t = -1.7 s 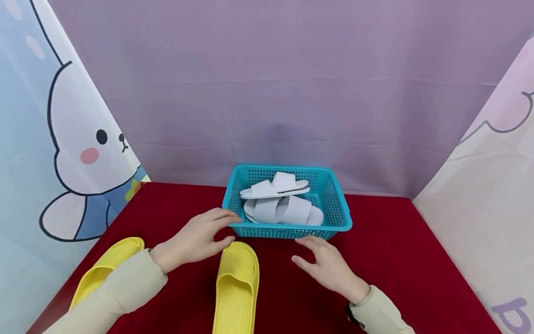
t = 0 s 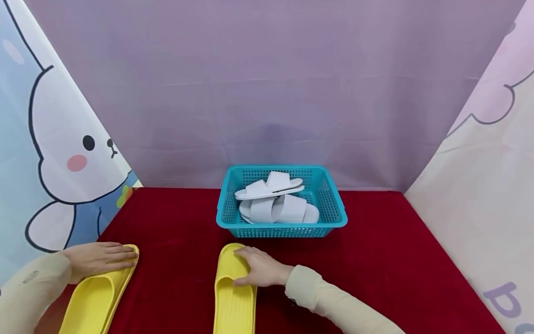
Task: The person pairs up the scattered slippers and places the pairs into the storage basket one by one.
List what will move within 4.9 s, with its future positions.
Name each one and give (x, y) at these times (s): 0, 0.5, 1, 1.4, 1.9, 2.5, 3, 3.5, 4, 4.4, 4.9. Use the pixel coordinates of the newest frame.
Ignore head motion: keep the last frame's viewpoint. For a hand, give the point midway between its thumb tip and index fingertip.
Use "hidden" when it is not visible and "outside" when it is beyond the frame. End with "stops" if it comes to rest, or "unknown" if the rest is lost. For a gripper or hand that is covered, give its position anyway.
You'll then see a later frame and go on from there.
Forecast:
yellow slipper: (96, 293) (96, 293) (96, 293) (96, 293) (96, 293) (96, 293) (96, 293) (104, 283) (106, 283) (122, 290) (136, 290)
yellow slipper: (235, 295) (235, 295) (235, 295) (235, 295) (235, 295) (235, 295) (235, 295) (235, 294) (235, 293) (237, 294) (246, 289)
left hand: (119, 275) (119, 281) (115, 286) (118, 285) (120, 283) (117, 281) (120, 281) (121, 280) (120, 283) (126, 280) (125, 277)

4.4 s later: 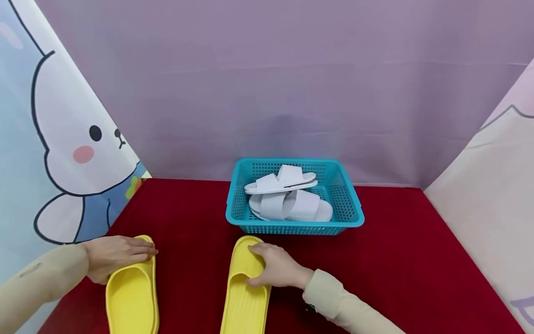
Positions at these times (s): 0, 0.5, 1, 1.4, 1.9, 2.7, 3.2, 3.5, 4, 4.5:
yellow slipper: (132, 284) (146, 285) (172, 288) (190, 285) (224, 271) (248, 260) (265, 249) (274, 243) (283, 238) (287, 235)
yellow slipper: (247, 290) (255, 287) (265, 286) (276, 278) (295, 258) (313, 231) (319, 219) (325, 212) stops
left hand: (135, 274) (134, 272) (152, 279) (164, 279) (194, 272) (221, 259) (238, 248) (248, 240) (259, 235) (263, 231)
right hand: (245, 265) (258, 258) (270, 258) (284, 249) (312, 224) (335, 203) (343, 197) (348, 194) stops

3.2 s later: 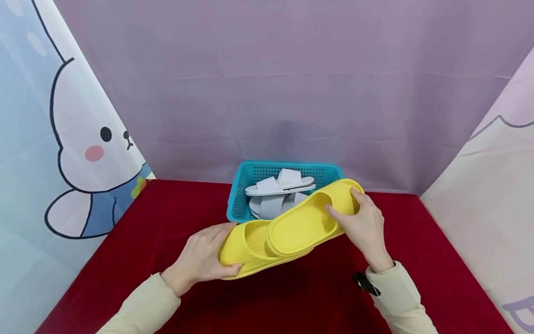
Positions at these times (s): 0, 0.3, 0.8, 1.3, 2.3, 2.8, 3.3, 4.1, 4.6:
yellow slipper: (263, 247) (271, 241) (280, 236) (284, 233) (287, 230) (290, 230) (294, 232) (291, 228) (285, 230)
yellow slipper: (315, 219) (321, 212) (321, 212) (318, 213) (310, 216) (311, 216) (314, 219) (311, 218) (303, 222)
left hand: (237, 245) (246, 237) (257, 232) (262, 229) (265, 226) (267, 230) (270, 234) (269, 232) (258, 234)
right hand: (338, 198) (343, 195) (345, 196) (344, 198) (330, 205) (335, 200) (339, 201) (330, 203) (327, 219)

